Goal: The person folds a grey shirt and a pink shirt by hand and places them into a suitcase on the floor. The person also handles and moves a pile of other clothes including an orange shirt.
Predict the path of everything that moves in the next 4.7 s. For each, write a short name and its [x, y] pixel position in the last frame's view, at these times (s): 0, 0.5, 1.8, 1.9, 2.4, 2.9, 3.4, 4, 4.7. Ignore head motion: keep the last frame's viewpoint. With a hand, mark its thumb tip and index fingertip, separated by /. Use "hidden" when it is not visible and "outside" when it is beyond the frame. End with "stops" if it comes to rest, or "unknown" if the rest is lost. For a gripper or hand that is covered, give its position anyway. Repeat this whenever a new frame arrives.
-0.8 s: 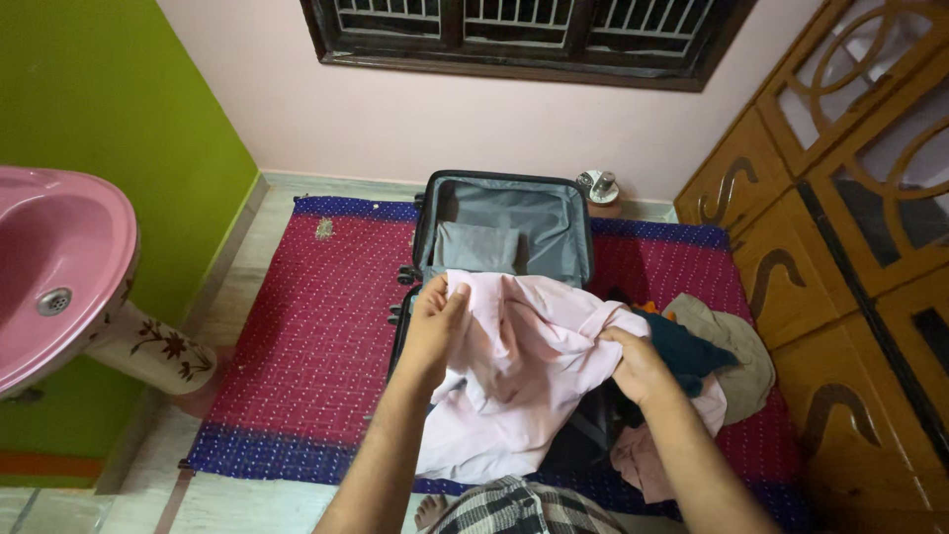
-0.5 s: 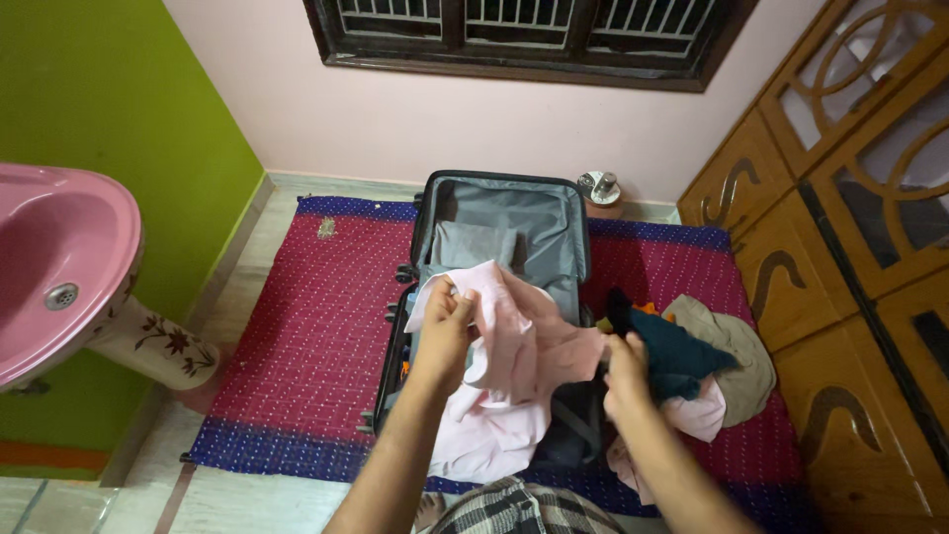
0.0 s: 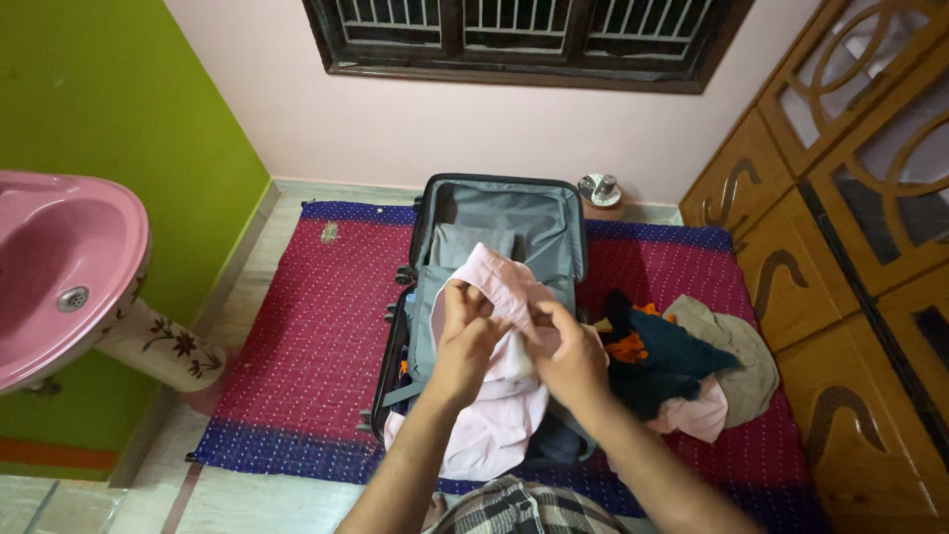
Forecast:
pink shirt: [494, 359] [501, 364] [552, 326] [551, 323] [536, 244] [519, 162] [523, 272] [499, 327] [483, 324]
left hand: [491, 322]/[479, 269] [434, 308]/[370, 292] [479, 273]/[460, 226] [480, 273]/[462, 213] [414, 116]/[440, 58] [408, 51]/[422, 3] [426, 218]/[429, 207] [461, 307]/[470, 307] [529, 361]/[534, 321]
right hand: [524, 337]/[536, 308] [584, 285]/[563, 271] [701, 245]/[692, 197] [706, 241]/[697, 201] [729, 61]/[717, 56] [776, 2]/outside [647, 227]/[639, 216] [573, 331]/[579, 298] [543, 344]/[543, 324]

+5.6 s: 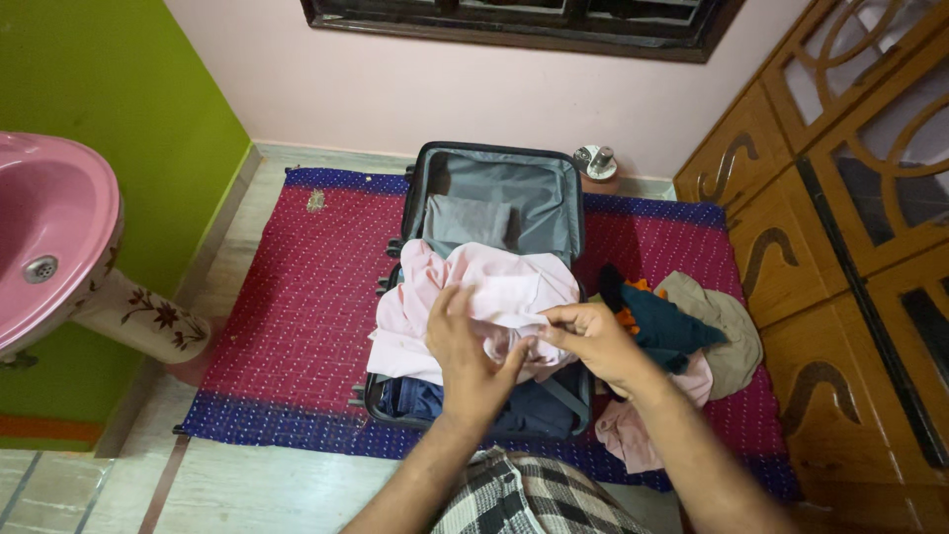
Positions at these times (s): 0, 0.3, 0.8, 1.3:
left hand: [524, 341]/[476, 293] [511, 333]/[502, 328] [522, 341]/[515, 336] [509, 322]/[507, 330]

